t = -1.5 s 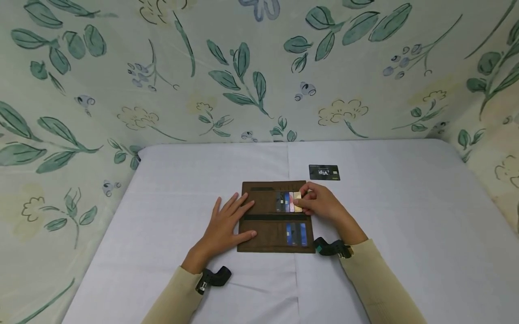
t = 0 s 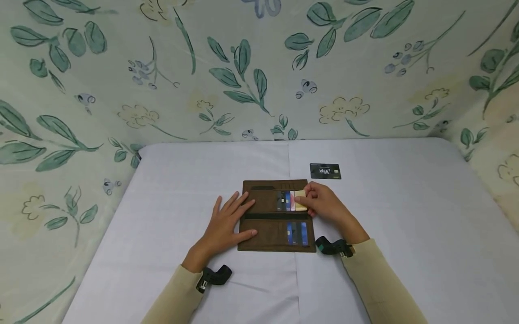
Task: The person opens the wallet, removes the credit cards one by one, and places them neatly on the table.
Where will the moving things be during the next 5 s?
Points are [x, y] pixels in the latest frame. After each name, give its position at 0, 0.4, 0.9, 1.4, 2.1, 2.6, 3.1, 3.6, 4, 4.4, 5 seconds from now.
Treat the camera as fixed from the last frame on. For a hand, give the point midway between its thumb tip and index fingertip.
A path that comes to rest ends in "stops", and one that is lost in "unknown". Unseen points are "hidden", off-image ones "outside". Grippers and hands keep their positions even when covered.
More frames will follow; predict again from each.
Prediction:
right hand: [304, 199] [305, 198] [305, 198] [305, 198] [305, 198] [306, 198] [307, 197] [307, 197] [309, 198] [314, 197] [317, 198]

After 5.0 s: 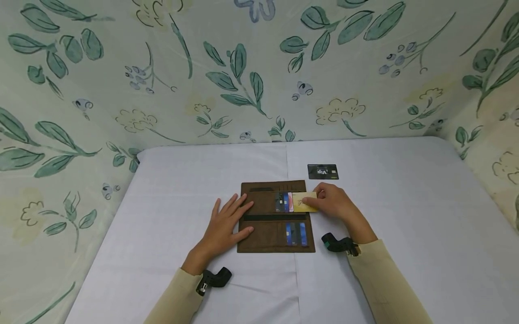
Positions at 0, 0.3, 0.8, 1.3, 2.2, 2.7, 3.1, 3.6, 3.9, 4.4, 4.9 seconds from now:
yellow card: [305, 202] [306, 202] [307, 201] [308, 201] [324, 191] [326, 190] [327, 192] [327, 193] [327, 193] [326, 191] [326, 188]
right hand: [314, 198] [317, 199] [321, 197] [324, 196] [343, 186] [346, 187] [344, 187] [326, 200] [327, 201] [328, 195] [328, 195]

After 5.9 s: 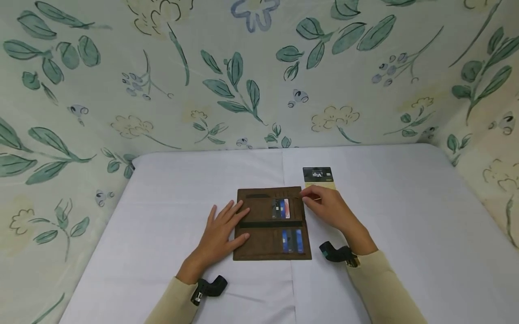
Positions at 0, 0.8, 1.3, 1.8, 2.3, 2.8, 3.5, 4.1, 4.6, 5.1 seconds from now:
right hand: [306, 198] [296, 204] stops

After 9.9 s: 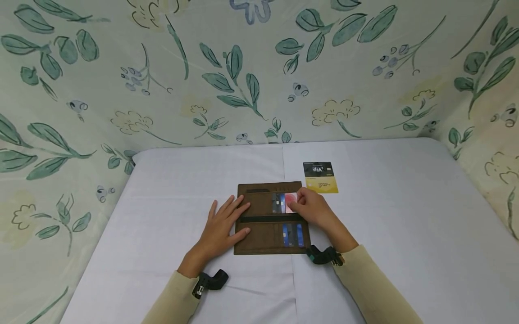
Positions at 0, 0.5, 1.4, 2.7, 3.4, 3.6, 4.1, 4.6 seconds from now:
right hand: [298, 204] [299, 204] [302, 206] [308, 203] stops

